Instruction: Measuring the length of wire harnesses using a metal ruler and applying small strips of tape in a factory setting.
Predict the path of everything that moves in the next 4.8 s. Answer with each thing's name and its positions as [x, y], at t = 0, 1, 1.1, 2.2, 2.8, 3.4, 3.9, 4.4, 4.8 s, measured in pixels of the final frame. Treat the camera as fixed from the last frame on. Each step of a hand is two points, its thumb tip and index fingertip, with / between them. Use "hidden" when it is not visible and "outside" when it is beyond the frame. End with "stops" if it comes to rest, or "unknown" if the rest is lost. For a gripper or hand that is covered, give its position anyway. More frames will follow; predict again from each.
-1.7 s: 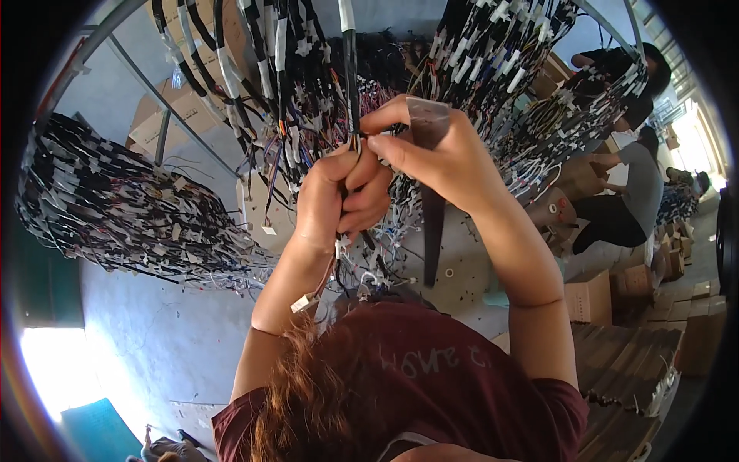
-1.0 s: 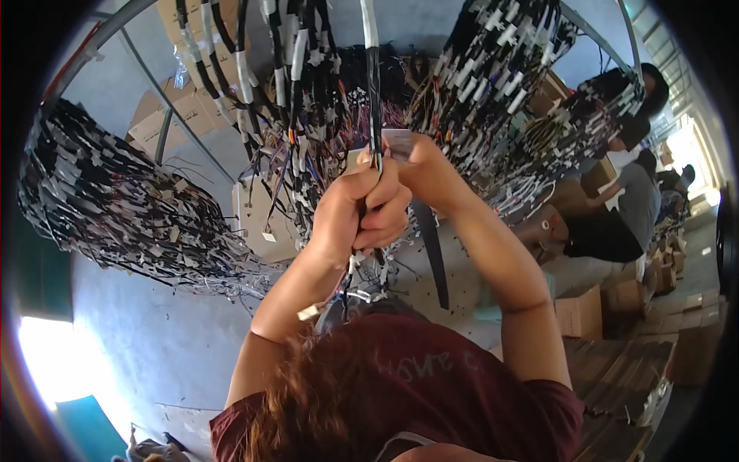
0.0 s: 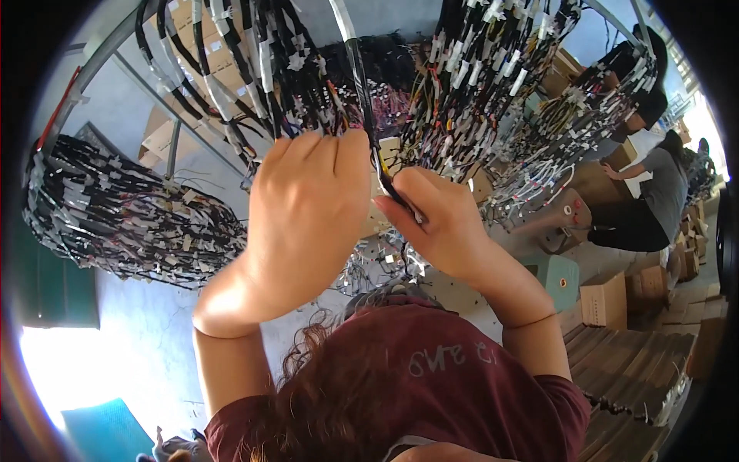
long metal ruler: [413, 211] [399, 217] [401, 217] [438, 189] [435, 182] [429, 172] [414, 200] [441, 125] [449, 123]
black wire harness with white and red tape: [367, 115] [349, 124] [351, 124] [378, 117] [407, 109] [375, 98] [396, 96] [402, 96] [414, 88]
left hand: [351, 162]/[355, 148] [330, 181]/[326, 164] [336, 175]/[330, 162] [372, 145]/[383, 160] [410, 128]/[422, 146] [367, 146]/[392, 172] [384, 162]/[375, 160] [401, 166]/[392, 155] [404, 149]/[395, 148]
right hand: [387, 202]/[406, 198] [373, 214]/[393, 211] [375, 214]/[393, 210] [406, 187]/[394, 181] [400, 180]/[387, 174] [381, 149]/[387, 141] [388, 157]/[417, 163] [400, 139]/[434, 149] [406, 137]/[431, 155]

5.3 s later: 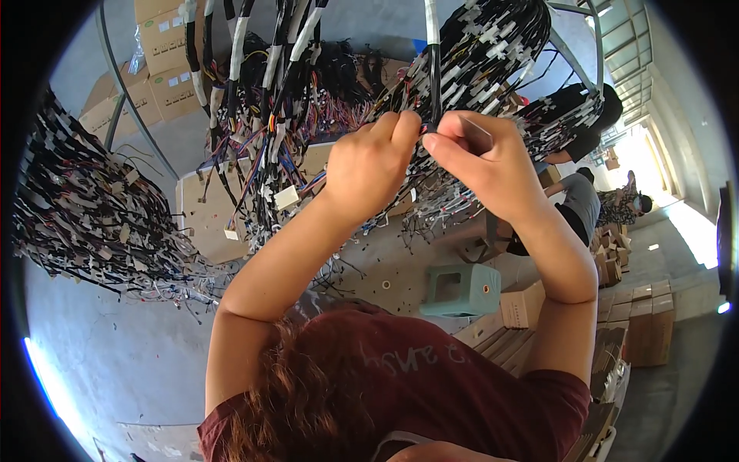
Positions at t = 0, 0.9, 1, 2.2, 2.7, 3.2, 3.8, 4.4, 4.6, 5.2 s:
long metal ruler: [490, 219] [519, 245] [516, 239] [492, 189] [485, 217] [443, 229] [408, 186] [400, 184] [392, 183] [408, 172]
black wire harness with white and red tape: [435, 98] [477, 91] [475, 85] [431, 97] [402, 88] [416, 102] [402, 110] [395, 105] [386, 96] [373, 110]
left hand: [407, 140]/[406, 132] [465, 145]/[454, 142] [466, 142]/[462, 135] [430, 116]/[429, 147] [391, 103]/[409, 157] [435, 112]/[441, 121] [373, 139]/[395, 131] [373, 139]/[389, 134] [367, 137]/[380, 130] [394, 144]/[394, 139]
right hand: [434, 142]/[460, 159] [465, 135]/[480, 154] [456, 125]/[470, 137] [451, 133]/[468, 154] [471, 206]/[464, 208] [408, 183]/[414, 177] [390, 192]/[409, 172] [386, 190]/[403, 172] [379, 188]/[395, 167] [386, 178]/[383, 165]

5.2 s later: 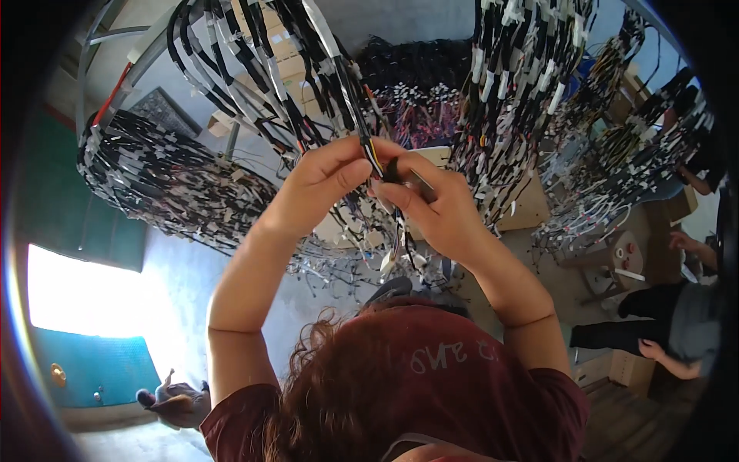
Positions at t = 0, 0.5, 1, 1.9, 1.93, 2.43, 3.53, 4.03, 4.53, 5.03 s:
long metal ruler: [421, 187] [445, 174] [437, 254] [373, 177] [370, 163] [362, 123] [576, 218] [541, 273] [502, 350] [466, 412]
black wire harness with white and red tape: [360, 127] [372, 126] [365, 134] [366, 109] [367, 108] [366, 127] [307, 142] [321, 126] hidden hidden
left hand: [374, 160]/[394, 153] [370, 161]/[380, 163] [356, 160]/[392, 170] [367, 158]/[389, 173] [367, 158]/[393, 171] [382, 156]/[398, 161] [328, 151]/[340, 165] [342, 153]/[329, 137] [472, 269]/[478, 265] [499, 242]/[494, 236]
right hand: [387, 194]/[392, 179] [409, 173]/[413, 173] [427, 201]/[422, 207] [387, 11]/[388, 58] outside/[372, 32] outside [651, 155]/[662, 158] [582, 210]/[574, 201] [484, 347]/[483, 347] [485, 378]/[487, 377]

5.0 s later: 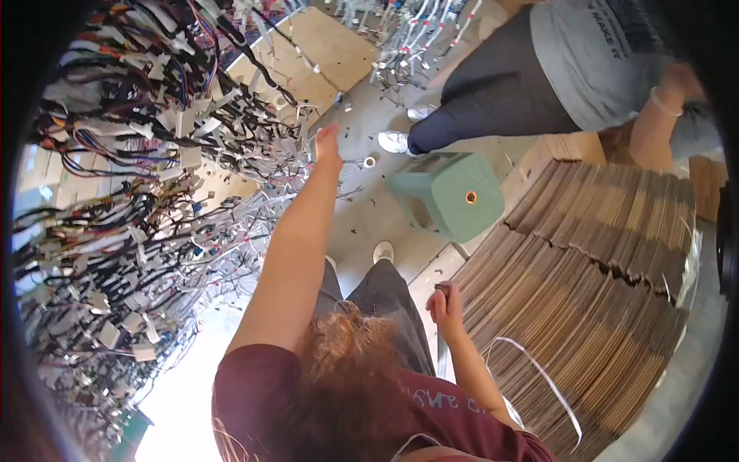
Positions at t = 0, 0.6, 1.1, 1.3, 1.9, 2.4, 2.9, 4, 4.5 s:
long metal ruler: [442, 341] [449, 297] [433, 300] [428, 303] [297, 138] [333, 224] [428, 339] [393, 329] [395, 323]
black wire harness with white and red tape: hidden hidden hidden hidden hidden [304, 189] [369, 279] [364, 310] [362, 302]
left hand: [321, 126]/[314, 124] [338, 131]/[329, 113] [301, 140]/[290, 137] [307, 158]/[303, 160] [271, 225]/[275, 225] [324, 254]/[318, 235] [382, 299]/[389, 301] [400, 345]/[409, 343] [403, 350]/[411, 348]
right hand: [431, 290]/[431, 286] [447, 296]/[447, 292] [432, 301]/[432, 298] [427, 304]/[427, 301] [293, 144]/[294, 130] [322, 218]/[324, 220] [411, 270]/[407, 283] [324, 257]/[316, 262] [325, 243]/[322, 250]

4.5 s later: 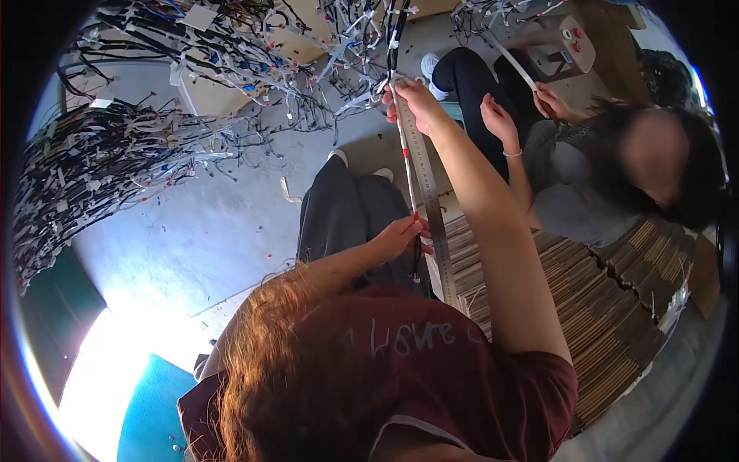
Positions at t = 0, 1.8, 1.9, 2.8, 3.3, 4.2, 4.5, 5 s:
long metal ruler: [426, 191] [428, 210] [430, 213] [436, 217] [431, 202] [430, 220] [459, 232] [450, 228]
black wire harness with white and red tape: [405, 152] [410, 138] [414, 139] [434, 149] [428, 133] [410, 171] [438, 178] [447, 181]
black wire harness with white and red tape: hidden hidden hidden hidden hidden hidden [398, 91] [426, 98]
left hand: [423, 223]/[430, 227] [419, 213]/[425, 217] [421, 212]/[427, 216] [444, 246]/[439, 255] [430, 249]/[428, 253] [375, 117]/[370, 101] [399, 105]/[398, 100] [428, 111]/[426, 114]
right hand: [396, 84]/[389, 90] [386, 64]/[387, 72] [387, 65]/[389, 73] [403, 52]/[408, 57] [413, 60]/[411, 69] [400, 99]/[392, 105] [429, 115]/[420, 125] [454, 124]/[448, 141]

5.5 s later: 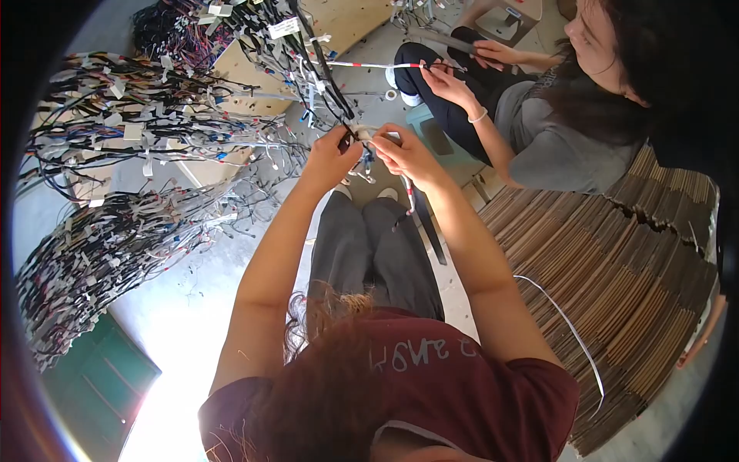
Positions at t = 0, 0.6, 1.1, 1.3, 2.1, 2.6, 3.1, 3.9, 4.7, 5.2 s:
long metal ruler: [426, 219] [381, 139] [399, 206] [406, 208] [406, 246] [362, 236] [351, 231] [374, 269] [375, 289] [372, 308]
black wire harness with white and red tape: [404, 179] [360, 134] [374, 136] [373, 149] [372, 197] [325, 191] [304, 193] [292, 161] [292, 167] [291, 182]
black wire harness with white and red tape: [344, 129] [307, 129] [183, 207] [199, 161] hidden hidden hidden hidden hidden hidden
left hand: [360, 143]/[352, 139] [316, 137]/[322, 134] [183, 205]/[191, 209] [208, 179]/[201, 173] [365, 186]/[369, 182] [314, 160]/[311, 169] [248, 135]/[246, 137] [328, 230]/[334, 221] [329, 228]/[330, 214] [333, 236]/[330, 225]
right hand: [377, 139]/[378, 146] [371, 139]/[366, 121] [384, 141]/[377, 126] [386, 152]/[378, 140] [363, 161]/[358, 194] [357, 241]/[344, 240] [371, 276]/[366, 271] [393, 319]/[391, 338] [395, 352]/[392, 365] [352, 295]/[360, 297]

